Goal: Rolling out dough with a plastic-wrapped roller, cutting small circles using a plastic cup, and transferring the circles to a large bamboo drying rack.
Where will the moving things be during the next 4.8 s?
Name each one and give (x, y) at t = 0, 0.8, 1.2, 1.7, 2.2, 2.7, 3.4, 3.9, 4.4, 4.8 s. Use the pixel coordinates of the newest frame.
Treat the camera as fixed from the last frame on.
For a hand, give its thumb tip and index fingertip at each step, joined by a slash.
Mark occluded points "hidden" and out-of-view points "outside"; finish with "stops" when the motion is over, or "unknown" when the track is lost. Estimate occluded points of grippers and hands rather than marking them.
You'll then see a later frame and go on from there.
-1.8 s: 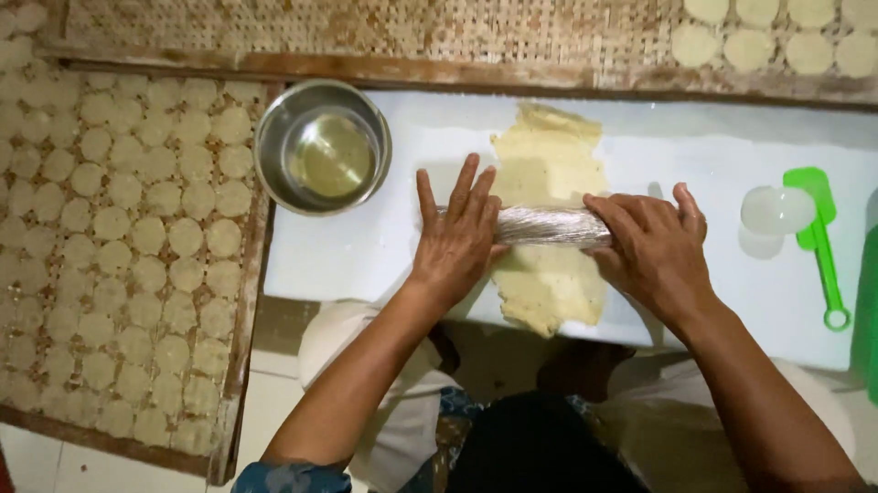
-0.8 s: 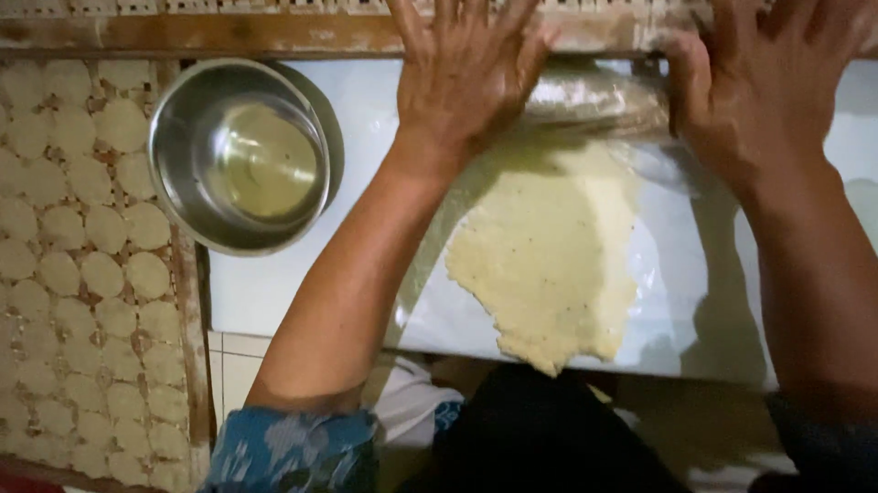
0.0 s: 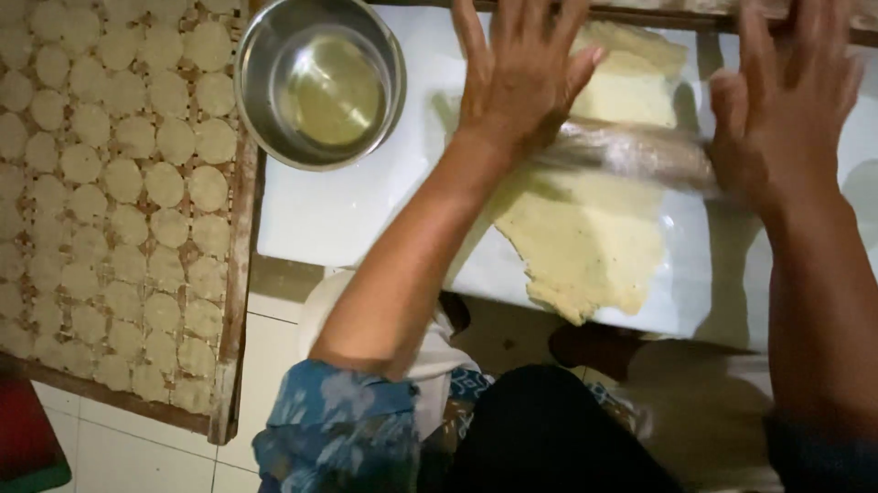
plastic-wrapped rolling pin: (634, 153) (575, 203) (550, 218) (535, 240) (543, 240) (568, 118) (688, 161) outside (776, 87) (776, 87)
small translucent plastic cup: (866, 166) (866, 166) (866, 166) (866, 166) (866, 166) (866, 166) (866, 166) (866, 166) outside (563, 43)
left hand: (599, 52)/outside (532, 158)/(505, 95) (508, 193)/(489, 127) (482, 240)/(466, 171) (492, 252)/(465, 182) (528, 30)/outside (508, 76)/outside (540, 20)/(514, 37) outside outside
right hand: (718, 82)/(739, 8) (632, 194)/(664, 137) (602, 231)/(630, 174) (570, 280)/(606, 218) (567, 280)/(611, 210) (602, 30)/outside (687, 190)/(686, 114) outside outside (601, 94)/(579, 21)

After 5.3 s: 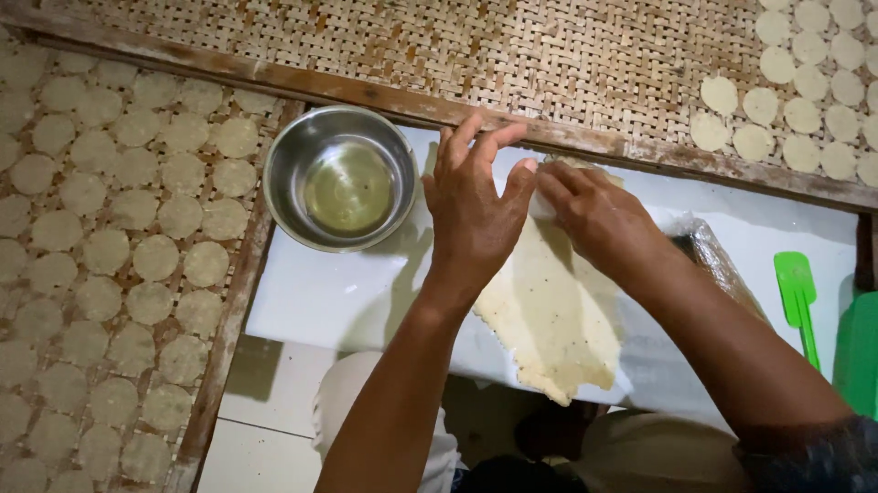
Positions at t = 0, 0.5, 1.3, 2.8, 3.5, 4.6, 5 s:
small translucent plastic cup: (545, 200) (548, 193) (557, 195) (602, 208) (587, 203) (589, 211) (588, 211)
left hand: (532, 164)/(522, 130) (537, 169)/(530, 135) (540, 174)/(535, 138) (543, 182)/(536, 144) (548, 183)/(540, 148) (545, 192)/(538, 156) (540, 193)/(540, 153)
right hand: (564, 219)/(540, 178) (554, 213)/(550, 172) (560, 221)/(539, 181) (618, 236)/(597, 180) (599, 230)/(587, 175) (608, 233)/(576, 197) (583, 226)/(595, 184)

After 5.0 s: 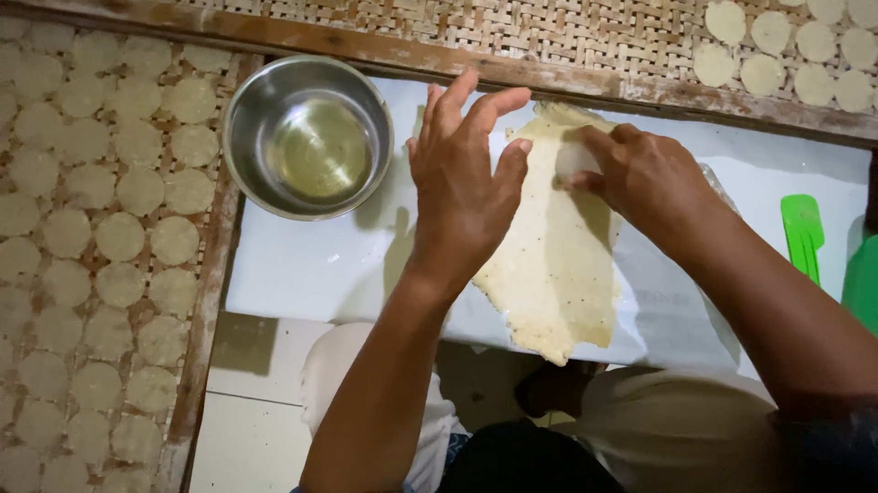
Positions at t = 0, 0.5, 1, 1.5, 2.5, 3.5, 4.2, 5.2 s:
small translucent plastic cup: (578, 164) (559, 186) (551, 191) (544, 197) (552, 179) (578, 206) (581, 211) (657, 186)
left hand: (522, 148)/(521, 99) (522, 143)/(516, 91) (524, 143)/(520, 94) (531, 155)/(525, 105) (525, 164)/(530, 110) (537, 160)/(537, 109) (536, 170)/(540, 119) (533, 169)/(538, 115)
right hand: (573, 181)/(585, 134) (563, 211)/(549, 153) (531, 221)/(532, 197) (532, 220)/(541, 164) (545, 204)/(542, 157) (586, 229)/(575, 178) (603, 239)/(562, 203) (658, 217)/(662, 160)

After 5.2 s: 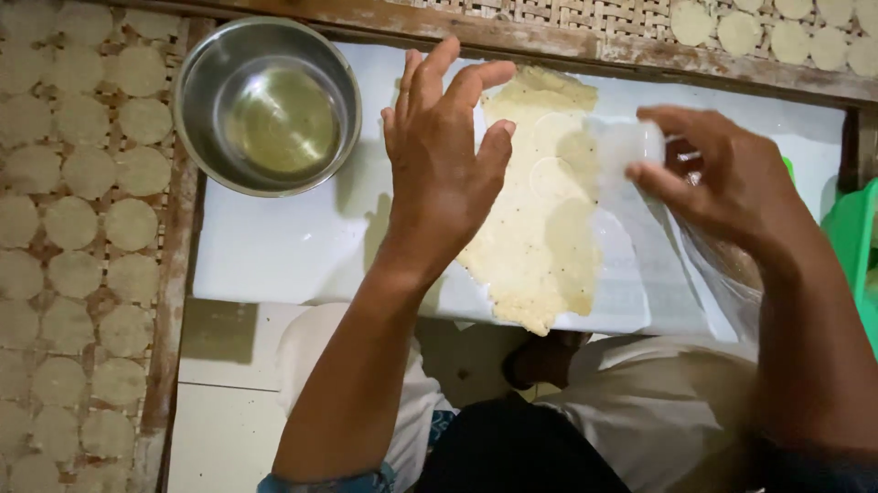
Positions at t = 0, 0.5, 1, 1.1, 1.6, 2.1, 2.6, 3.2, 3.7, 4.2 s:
small translucent plastic cup: (628, 148) (576, 220) (565, 218) (564, 218) (568, 224) (566, 218) (547, 212) (536, 216) (526, 219) (527, 220)
right hand: (629, 179)/(633, 120) (583, 253)/(568, 198) (574, 249)/(565, 193) (567, 247)/(571, 190) (569, 267)/(552, 203) (570, 248)/(557, 195) (550, 247)/(539, 184) (531, 239)/(522, 208) (513, 252)/(517, 174) (539, 241)/(512, 194)

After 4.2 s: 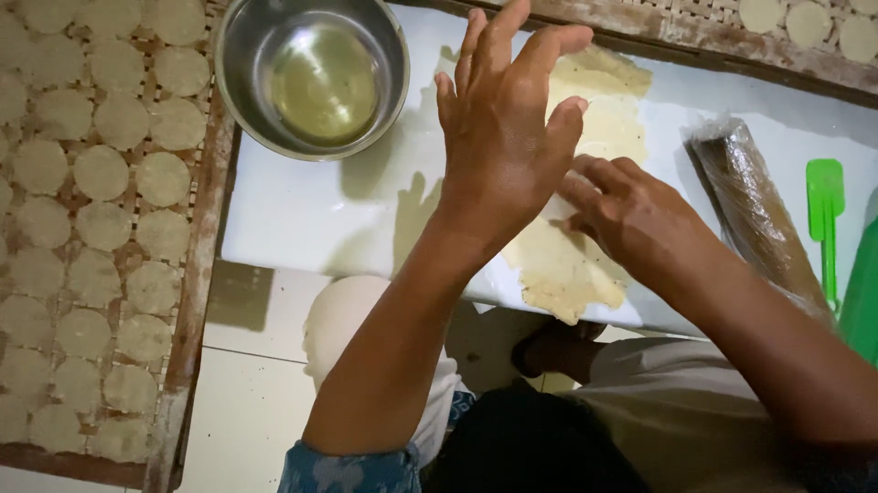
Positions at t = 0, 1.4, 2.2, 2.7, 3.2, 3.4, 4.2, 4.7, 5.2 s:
small translucent plastic cup: (562, 205) (559, 240) (559, 247) (556, 238) (547, 233) (543, 231) (527, 223) (513, 212) (630, 180)
left hand: (571, 111)/(578, 41) (578, 115)/(588, 54) (580, 113)/(590, 42) (572, 110)/(591, 37) (565, 109)/(588, 33) (567, 103)/(582, 24) (533, 91)/(564, 14) (490, 75)/outside (490, 100)/(556, 16)
right hand: (572, 228)/(550, 176) (579, 271)/(559, 214) (588, 282)/(546, 238) (554, 269)/(578, 211) (533, 239)/(529, 194) (519, 231)/(521, 194) (547, 249)/(499, 225) (509, 239)/(505, 190) (625, 222)/(625, 148)

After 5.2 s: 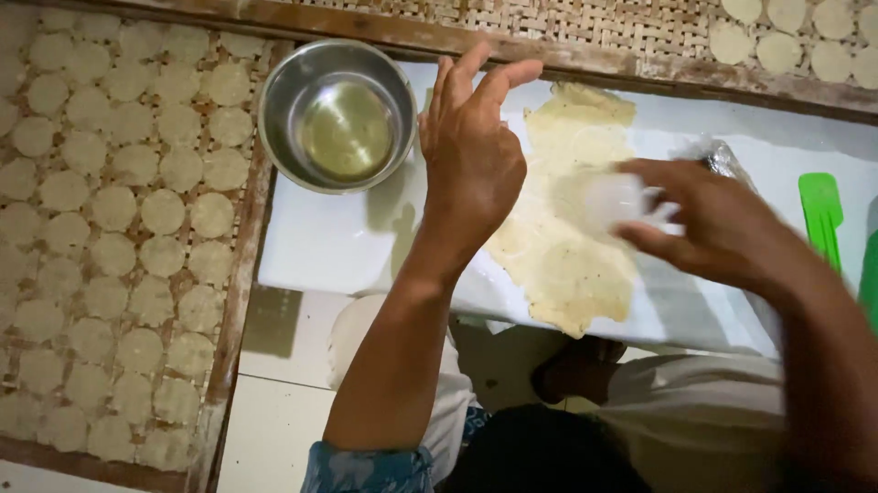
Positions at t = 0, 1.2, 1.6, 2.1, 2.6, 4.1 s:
small translucent plastic cup: (615, 203) (750, 265) stops
clump of pale dough scraps: hidden (583, 90) (587, 97) (575, 109) (630, 74) (758, 116)
left hand: (485, 145)/(532, 76) (522, 143)/(564, 93) (518, 154)/(558, 109) (519, 154)/(553, 112) (513, 151)/(536, 111) (525, 99)/(531, 100)
right hand: (624, 242)/(619, 176) (604, 112)/(603, 94) (598, 112)/(607, 110) (593, 125)/(607, 120) (632, 103)/(647, 56) (764, 140)/(807, 44)

